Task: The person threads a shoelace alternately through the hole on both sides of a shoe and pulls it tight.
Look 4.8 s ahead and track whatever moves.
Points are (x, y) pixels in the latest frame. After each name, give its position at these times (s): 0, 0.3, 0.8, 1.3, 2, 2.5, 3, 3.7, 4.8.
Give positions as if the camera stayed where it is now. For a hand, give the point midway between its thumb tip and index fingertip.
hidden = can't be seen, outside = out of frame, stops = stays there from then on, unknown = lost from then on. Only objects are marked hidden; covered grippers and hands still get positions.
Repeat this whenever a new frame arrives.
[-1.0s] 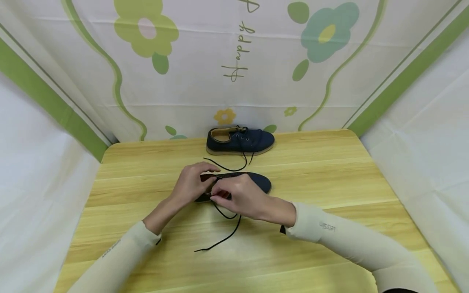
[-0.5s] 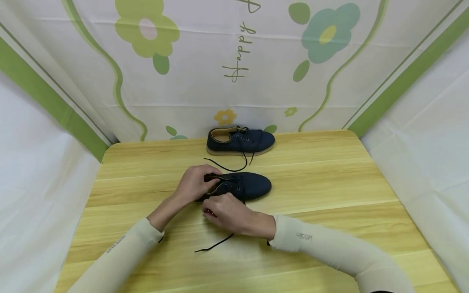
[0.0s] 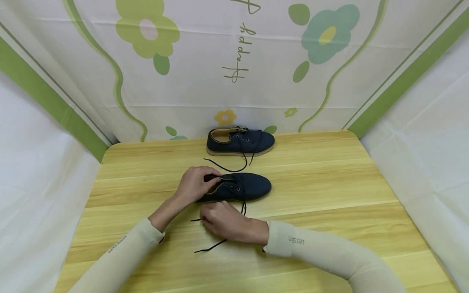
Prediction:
black shoelace: (244, 207) (244, 208) (244, 208) (244, 209) (244, 207) (234, 218) (245, 204) stops
right hand: (201, 223) (200, 235) (197, 256) (199, 257) (210, 240) (224, 216) (235, 190) (231, 182) (229, 182)

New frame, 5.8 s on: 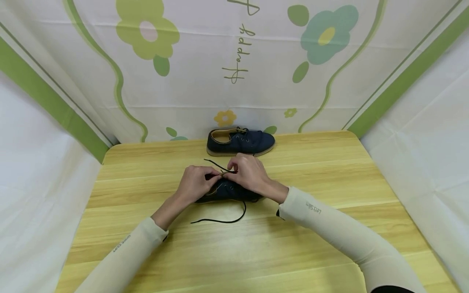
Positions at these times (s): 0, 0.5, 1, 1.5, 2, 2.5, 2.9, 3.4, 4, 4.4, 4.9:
black shoelace: (244, 203) (244, 203) (237, 183) (238, 179) (238, 178) (239, 178) (239, 177) (238, 177) (239, 181) (239, 184) (239, 188)
right hand: (225, 174) (221, 173) (233, 160) (262, 155) (289, 153) (307, 149) (318, 146) (321, 143) (291, 149) (267, 165) (249, 175)

